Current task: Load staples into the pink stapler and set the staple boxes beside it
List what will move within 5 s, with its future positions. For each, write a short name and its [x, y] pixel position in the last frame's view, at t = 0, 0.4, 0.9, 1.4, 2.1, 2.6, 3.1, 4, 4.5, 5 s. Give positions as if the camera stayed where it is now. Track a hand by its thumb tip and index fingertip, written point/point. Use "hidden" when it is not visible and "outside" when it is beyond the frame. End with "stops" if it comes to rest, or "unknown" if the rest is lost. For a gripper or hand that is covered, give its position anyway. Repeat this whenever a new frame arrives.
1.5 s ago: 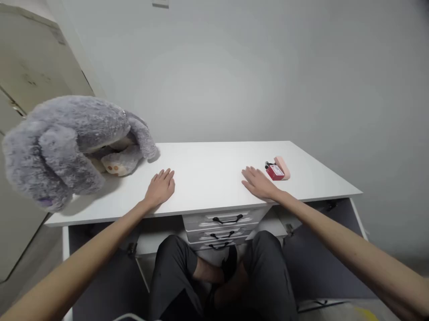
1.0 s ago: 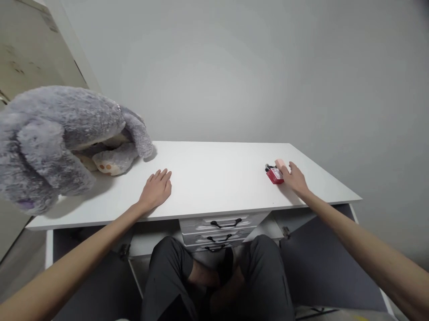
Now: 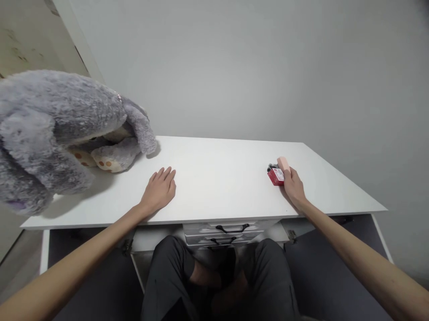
pink stapler: [284, 166] [266, 165] [239, 167] [227, 171] stops
red and white staple box: [278, 175] [261, 175] [234, 178] [220, 179] [219, 177] [220, 177] [195, 172] [161, 171] stops
red and white staple box: [276, 178] [260, 178] [233, 181] [219, 184] [220, 183] [220, 183] [195, 177] [170, 168] stops
red and white staple box: [275, 181] [258, 181] [232, 185] [219, 188] [221, 187] [221, 188] [197, 181] [180, 162] stops
black binder clips: [271, 167] [255, 167] [229, 168] [217, 170] stops
left hand: [173, 182]/[175, 172] [173, 182]/[174, 172] [173, 183]/[176, 172] [172, 182]/[174, 172] [218, 194]/[209, 167] [221, 192]/[211, 167] [195, 184]/[181, 164] [167, 175]/[160, 164] [167, 178]/[159, 167] [213, 184]/[221, 170]
right hand: [287, 169]/[284, 168] [269, 168]/[266, 166] [242, 170]/[239, 167] [234, 172]/[233, 168] [242, 180]/[241, 172] [242, 180]/[241, 172] [242, 181]/[241, 172] stops

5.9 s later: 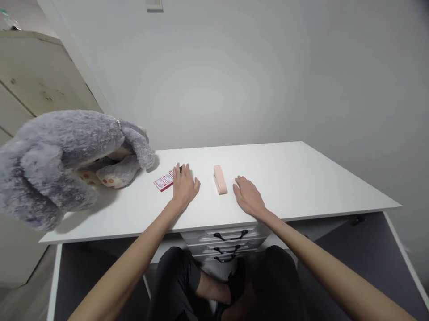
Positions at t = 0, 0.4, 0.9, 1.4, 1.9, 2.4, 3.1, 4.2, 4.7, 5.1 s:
pink stapler: [220, 179] [220, 178] [216, 183] [217, 185] [223, 183] [224, 183] [221, 187] [211, 184] [193, 170] [186, 167]
left hand: [196, 179]/[190, 164] [200, 181]/[203, 174] [209, 186]/[209, 179] [215, 189]/[211, 192] [227, 192]/[224, 193] [222, 189]/[225, 188] [212, 183]/[212, 182] [172, 189]/[168, 196] [169, 188]/[168, 195] [168, 187]/[166, 195]
right hand: [235, 186]/[234, 180] [217, 188]/[222, 177] [220, 188]/[218, 181] [215, 186]/[216, 184] [223, 179]/[221, 179] [223, 178]/[221, 180] [221, 181]/[219, 181] [213, 187]/[212, 177] [196, 174]/[196, 164] [186, 172]/[189, 161]

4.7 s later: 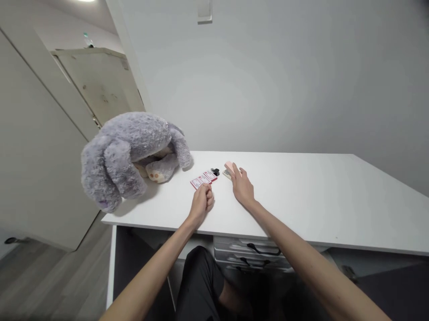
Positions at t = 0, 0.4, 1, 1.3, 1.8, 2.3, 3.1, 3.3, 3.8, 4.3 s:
pink stapler: [230, 170] [222, 166] [227, 167] stops
red and white staple box: [196, 183] [196, 183] [196, 183] [196, 183] [196, 183] [198, 184] [227, 190] [228, 191] [227, 195] [224, 192]
left hand: [212, 185]/[209, 192] [211, 184]/[207, 191] [199, 182]/[199, 183] [209, 182]/[219, 179] [196, 179]/[199, 181] [204, 191]/[191, 176] [235, 204]/[224, 181] [227, 191]/[222, 184] [225, 192]/[219, 188] [218, 184]/[217, 185]
right hand: [232, 175]/[232, 164] [223, 171]/[225, 160] [229, 190]/[227, 182] [214, 202]/[213, 190] [224, 192]/[223, 190] [231, 200]/[228, 198] [233, 196]/[229, 195] [234, 196]/[229, 194] [235, 197]/[227, 196] [239, 191]/[232, 190]

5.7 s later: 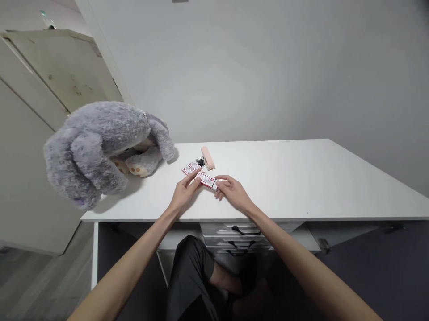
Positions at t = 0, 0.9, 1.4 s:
red and white staple box: [206, 180] [185, 175] [181, 178]
left hand: [202, 177]/[202, 170] [192, 180]/[180, 167] [188, 183]/[174, 170]
right hand: [216, 182]/[214, 179] [217, 181]/[215, 180] [237, 181]/[234, 180]

